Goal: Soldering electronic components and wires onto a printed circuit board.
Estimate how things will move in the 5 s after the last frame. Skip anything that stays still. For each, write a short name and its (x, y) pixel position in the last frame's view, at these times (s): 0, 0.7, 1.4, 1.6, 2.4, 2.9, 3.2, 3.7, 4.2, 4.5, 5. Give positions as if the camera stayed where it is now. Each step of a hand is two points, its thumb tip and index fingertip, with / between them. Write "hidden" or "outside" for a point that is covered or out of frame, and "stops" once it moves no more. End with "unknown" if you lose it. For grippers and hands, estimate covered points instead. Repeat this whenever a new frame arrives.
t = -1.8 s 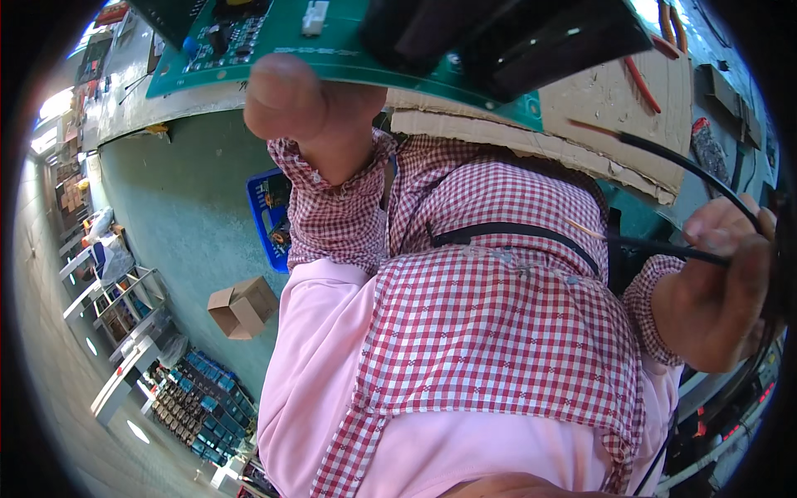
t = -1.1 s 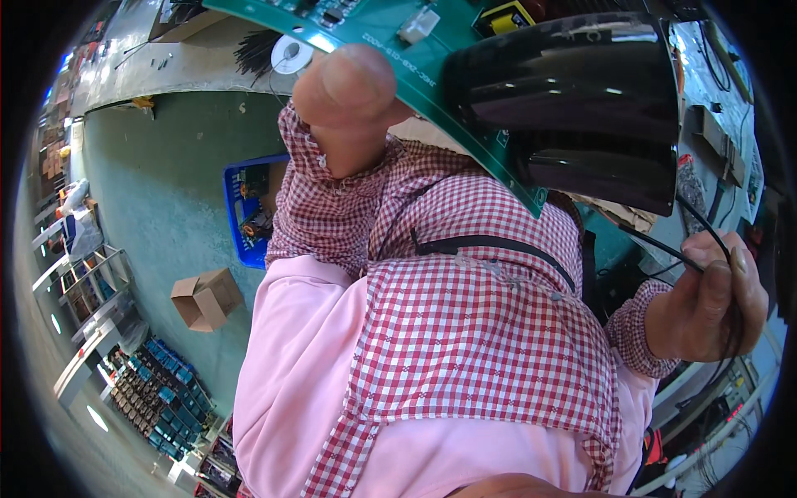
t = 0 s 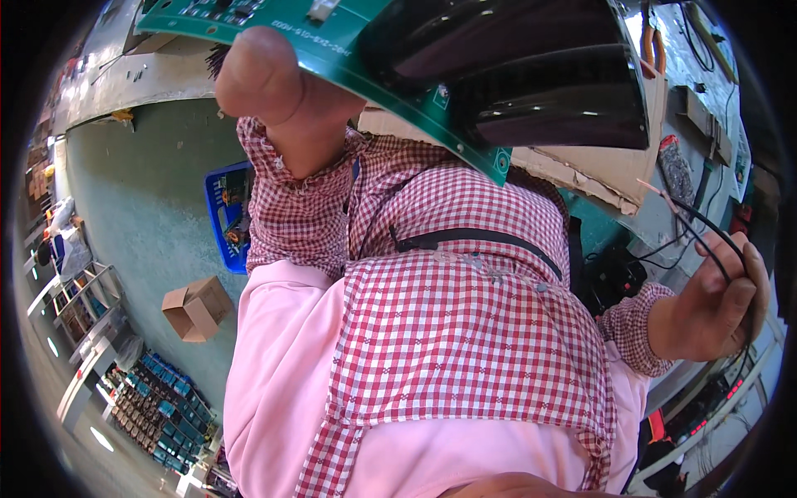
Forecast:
green circuit board with large capacitors: (374, 25) (332, 61) (361, 37) (348, 21) (371, 3) (386, 1) (421, 23) (406, 37) (411, 41) (417, 41) (408, 41)
black wire with stripped ends: (750, 274) (748, 222) (764, 263) (771, 260) (746, 311) (726, 291) (708, 268) (696, 287) (702, 315) stops
black wire with stripped ends: (727, 280) (733, 245) (735, 301) (743, 304) (717, 336) (694, 316) (679, 298) (661, 306) (645, 306) stops
left hand: (220, 90)/(271, 34) (232, 94)/(273, 52) (251, 75)/(286, 48) (241, 98)/(273, 73) (264, 66)/(317, 27) (268, 56)/(342, 1) (284, 64)/(350, 16) (269, 83)/(329, 31) (250, 93)/(300, 38) (250, 94)/(299, 37) (235, 108)/(283, 46)
right hand: (745, 315)/(749, 249) (750, 259)/(755, 213) (748, 311)/(763, 317) (758, 308)/(773, 306) (732, 350)/(748, 327) (714, 329)/(725, 299) (702, 313)/(707, 284) (677, 325)/(688, 299) (663, 329)/(678, 305) (661, 338)/(678, 307) (670, 327)/(688, 304)

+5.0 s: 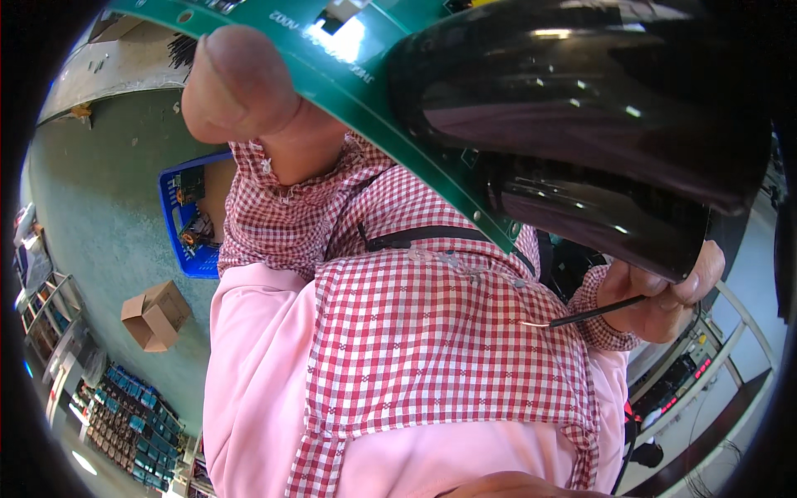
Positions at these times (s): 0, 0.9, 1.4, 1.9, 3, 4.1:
green circuit board with large capacitors: (398, 31) (372, 5) (331, 13) (354, 22) (421, 24) (403, 43)
black wire with stripped ends: (691, 305) (715, 278) (732, 309) (737, 251) (727, 175) (713, 170)
black wire with stripped ends: (643, 298) (687, 301) (707, 335) (711, 290) (712, 231) (705, 242)
left hand: (208, 90)/(267, 24) (174, 120)/(258, 19) (142, 156)/(243, 34) (172, 107)/(281, 16) (339, 105)/(338, 47) (341, 81)/(329, 31)
right hand: (660, 317)/(677, 297) (713, 305)/(718, 278) (722, 342)/(734, 320) (729, 285)/(740, 259) (729, 216)/(723, 142) (724, 225)/(715, 152)

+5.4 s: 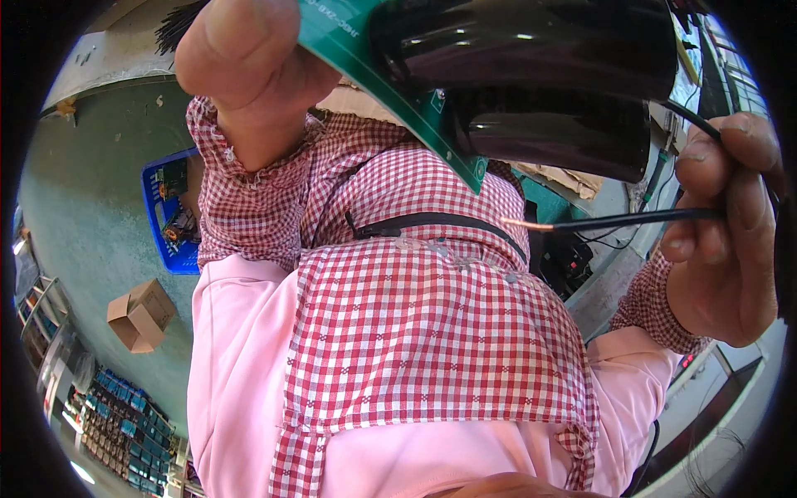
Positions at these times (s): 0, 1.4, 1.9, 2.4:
green circuit board with large capacitors: (386, 25) outside outside outside
black wire with stripped ends: (725, 142) (761, 187) (765, 197) (773, 198)
black wire with stripped ends: (720, 214) (735, 199) (741, 207) (758, 207)
left hand: (276, 59)/outside (223, 4)/outside (243, 2)/outside outside
right hand: (730, 204)/(722, 137) (754, 195)/(757, 143) (752, 215)/(769, 178) (751, 224)/(773, 193)

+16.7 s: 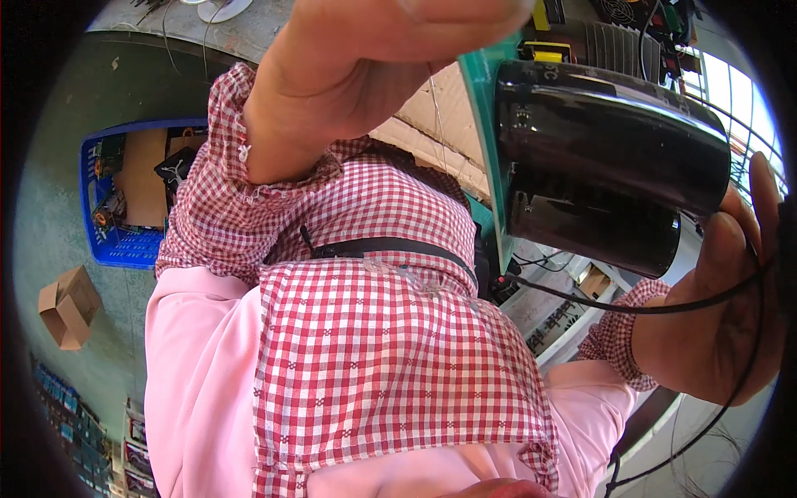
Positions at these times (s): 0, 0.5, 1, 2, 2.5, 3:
green circuit board with large capacitors: (529, 75) (529, 74) (535, 87) (480, 22) (500, 45) (506, 53)
black wire with stripped ends: hidden hidden (743, 236) (753, 238) (736, 275) (724, 323)
black wire with stripped ends: hidden hidden (743, 293) (707, 214) (679, 247) (653, 256)
left hand: (199, 67)/(286, 23) (221, 62)/(305, 33) (262, 28)/(364, 1) outside outside (313, 7)/outside

